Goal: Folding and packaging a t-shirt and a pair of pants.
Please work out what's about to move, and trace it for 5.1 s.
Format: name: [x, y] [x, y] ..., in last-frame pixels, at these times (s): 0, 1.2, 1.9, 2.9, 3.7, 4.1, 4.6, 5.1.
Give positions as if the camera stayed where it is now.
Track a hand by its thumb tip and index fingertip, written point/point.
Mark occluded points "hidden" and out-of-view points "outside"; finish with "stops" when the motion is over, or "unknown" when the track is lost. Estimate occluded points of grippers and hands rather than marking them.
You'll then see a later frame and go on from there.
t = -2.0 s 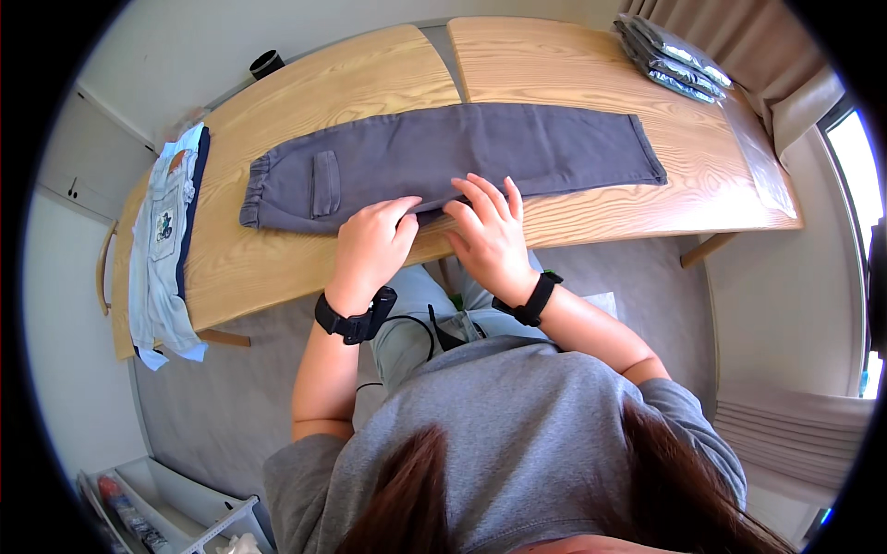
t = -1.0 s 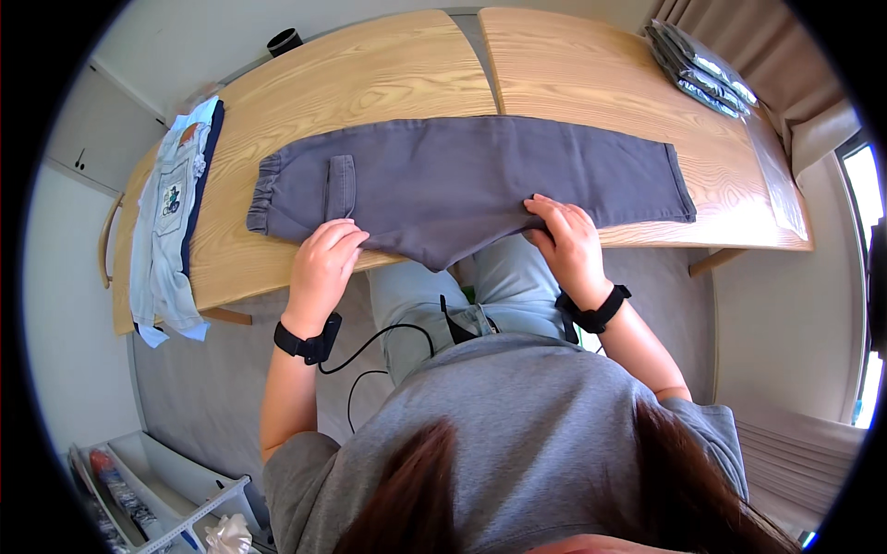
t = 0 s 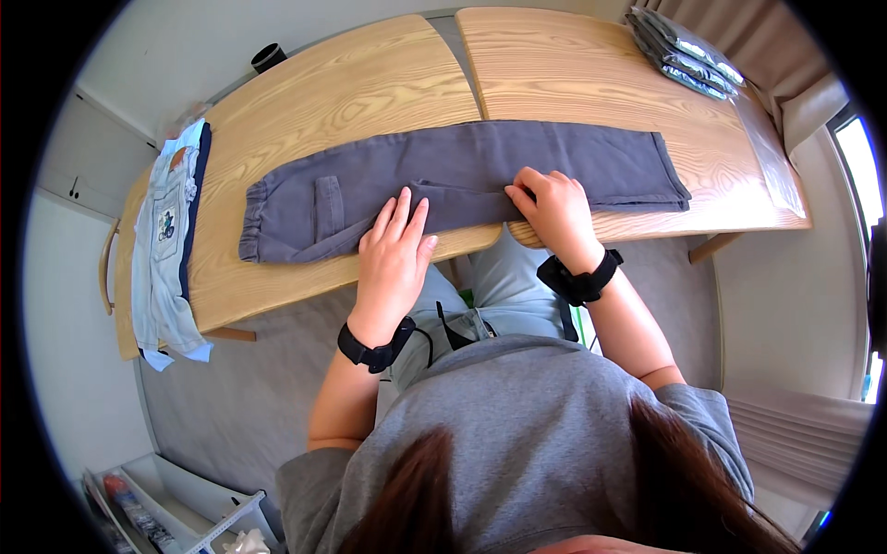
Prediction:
dark gray pants: [457, 177] [472, 177] [416, 185] [405, 189] [493, 154] [476, 169] [476, 167] [460, 164]
left hand: [430, 237]/[424, 201] [428, 247]/[428, 207] [437, 248]/[430, 215] [250, 258]/[242, 259] [535, 160]/[513, 115] [448, 202]/[453, 167] [455, 230]/[466, 189] [443, 224]/[442, 178]
right hand: [511, 189]/[525, 192] [676, 185]/[669, 181] [481, 215]/[459, 179] [446, 243]/[441, 191] [453, 241]/[437, 206] [444, 249]/[444, 202] [535, 231]/[528, 181] [752, 168]/[761, 157]

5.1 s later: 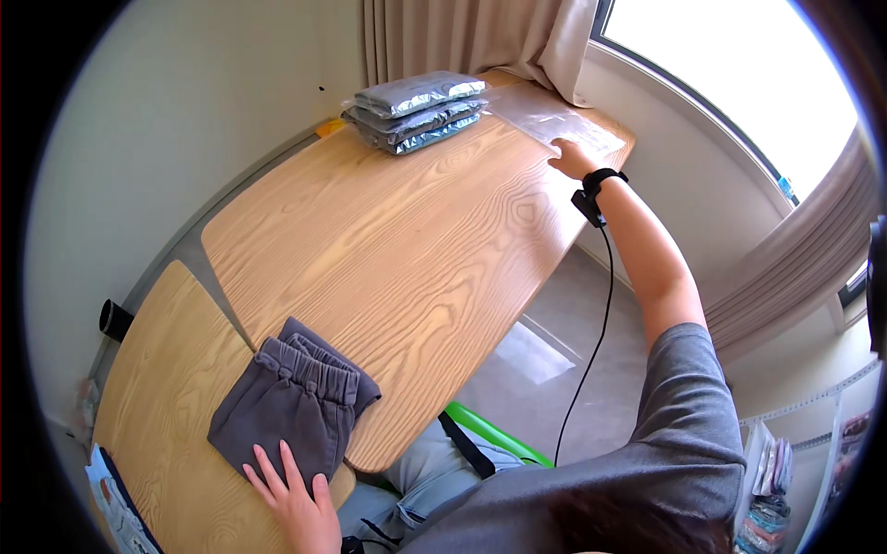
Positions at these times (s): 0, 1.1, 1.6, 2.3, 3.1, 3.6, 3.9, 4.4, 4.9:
dark gray pants: [292, 404] hidden [298, 393] [298, 393] [298, 393] [292, 382] [343, 357] [372, 320] [374, 371]
clear plastic bag: [554, 122] [557, 126] [471, 195] [235, 457] [208, 460] [221, 468] [217, 471] [206, 491] [212, 491]
right hand: [548, 161]/[551, 141] [578, 143]/[580, 147] [472, 129]/[472, 144] outside [352, 385]/[357, 391] [316, 357]/[322, 363] [363, 305]/[344, 319] [431, 291]/[391, 284] [428, 333]/[389, 332]

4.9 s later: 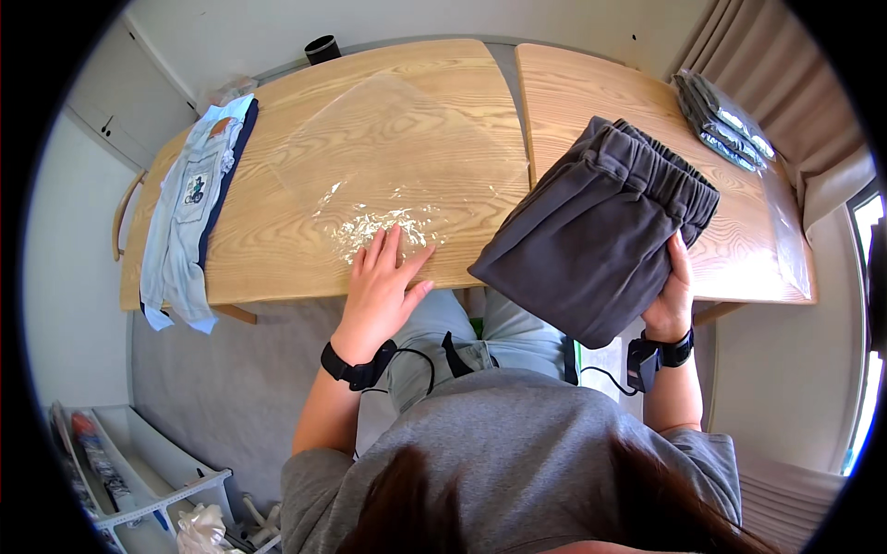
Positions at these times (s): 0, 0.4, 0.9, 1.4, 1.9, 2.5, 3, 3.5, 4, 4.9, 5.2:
dark gray pants: [599, 229] [545, 244] [470, 275] [460, 278] [457, 235] [453, 209] [450, 197] [438, 194] [421, 173] [406, 162] [382, 154]
clear plastic bag: [395, 173] [387, 175] [391, 161] [396, 156] [385, 156] [384, 158] [388, 152] [393, 156] [384, 150] [399, 174] [388, 177]
left hand: [423, 284]/[421, 244] [387, 265]/[400, 225] [372, 254]/[385, 202] [372, 253]/[380, 206] [374, 263]/[388, 224] [384, 269]/[409, 231] [389, 263]/[404, 226] [364, 260]/[357, 266] [373, 271]/[366, 276] [404, 286]/[398, 293] [408, 313]/[398, 319]
right hand: [676, 235]/[652, 212] [613, 236]/[582, 214] [500, 217]/[473, 229] [462, 221]/[442, 238] [483, 173]/[462, 183] [474, 174]/[462, 181] [481, 166]/[467, 172] [469, 174]/[458, 171] [451, 148]/[443, 157] [441, 163]/[423, 169] [403, 158]/[383, 162]

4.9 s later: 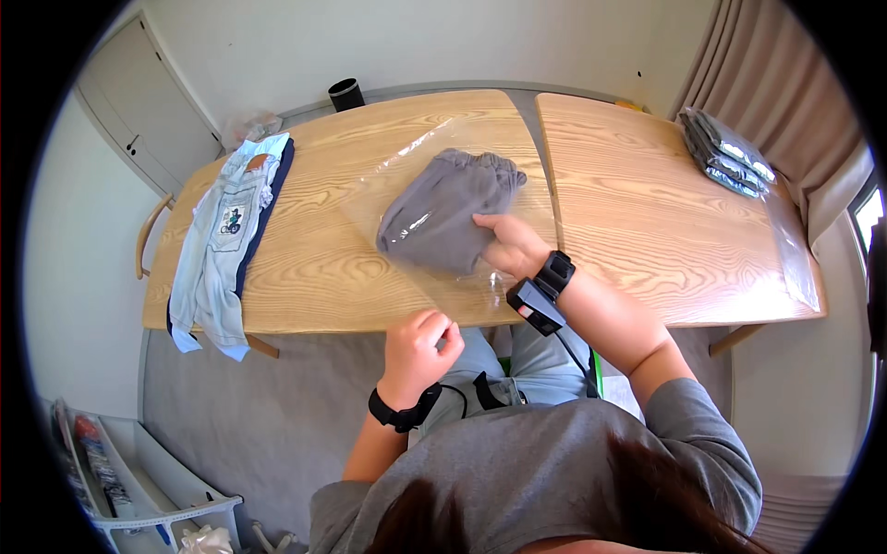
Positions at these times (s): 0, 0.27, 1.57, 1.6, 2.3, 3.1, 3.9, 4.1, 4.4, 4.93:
dark gray pants: [446, 211] [425, 203] [403, 196] [403, 196] [424, 221] [436, 197] [458, 227] [461, 250] [464, 254] [477, 256]
clear plastic bag: [443, 222] [436, 224] [433, 246] [433, 246] [455, 280] [438, 219] [453, 214] [459, 240] [463, 236] [469, 235]
left hand: [446, 323]/[440, 330] [450, 348]/[442, 353] [372, 349]/[364, 363] [357, 339]/[355, 357] [352, 315]/[357, 331] [302, 207]/[326, 203] [350, 251]/[371, 261] [362, 285]/[381, 298] stops
right hand: [476, 212]/[459, 217] [442, 207]/[423, 210] [497, 339]/[480, 340] [524, 356]/[508, 366] [545, 244]/[547, 255] [560, 131]/[532, 130] [571, 198]/[559, 229] [565, 238]/[553, 267] [569, 236]/[557, 255] [587, 246]/[581, 264]

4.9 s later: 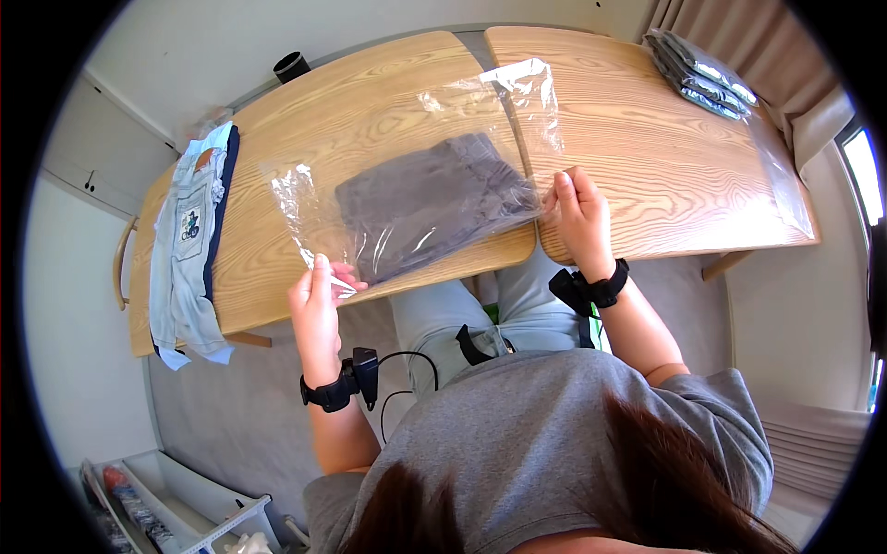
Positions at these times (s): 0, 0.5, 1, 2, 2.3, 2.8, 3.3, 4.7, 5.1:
dark gray pants: [432, 205] [446, 215] [442, 221] [448, 218] [439, 228] [440, 219] [428, 218] [432, 215] [436, 215]
clear plastic bag: [420, 183] [439, 208] [442, 204] [444, 201] [436, 217] [437, 209] [428, 215] [434, 211] [438, 211]
left hand: [318, 256]/[346, 269] [330, 267]/[357, 289] [344, 259]/[360, 290] [336, 264]/[348, 296] [332, 263]/[342, 296] [343, 259]/[352, 292] [323, 246]/[326, 262] [417, 260]/[421, 208] unknown
right hand: [557, 175]/[554, 196] [570, 180]/[567, 201] [563, 186]/[561, 212] [569, 202]/[559, 205] [585, 192]/[576, 184] [544, 163]/[546, 185] [450, 238]/[446, 207] [447, 237]/[445, 194] [447, 230]/[440, 203]

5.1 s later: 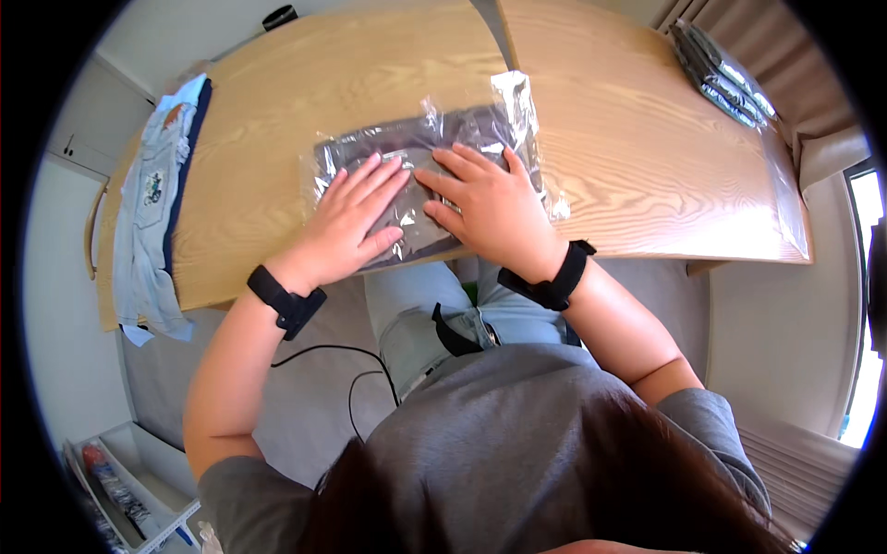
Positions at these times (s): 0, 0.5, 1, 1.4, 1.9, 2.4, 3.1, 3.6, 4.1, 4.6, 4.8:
dark gray pants: [423, 187] [421, 190] [423, 184] [405, 193] [367, 140] [384, 159] [391, 195] [396, 189] [401, 182] [391, 184] [384, 170]
clear plastic bag: [425, 183] [424, 186] [423, 181] [405, 189] [364, 140] [384, 161] [388, 197] [394, 190] [398, 185] [390, 187] [383, 173]
right hand: [434, 204]/[428, 172] [443, 205]/[441, 175] [527, 213]/[536, 172] [524, 197]/[519, 110] [473, 159]/[476, 112] [476, 128]/[495, 148] [441, 219]/[408, 178] [440, 220]/[410, 179] [499, 212]/[471, 134] [462, 217]/[481, 145] [465, 195]/[488, 129]

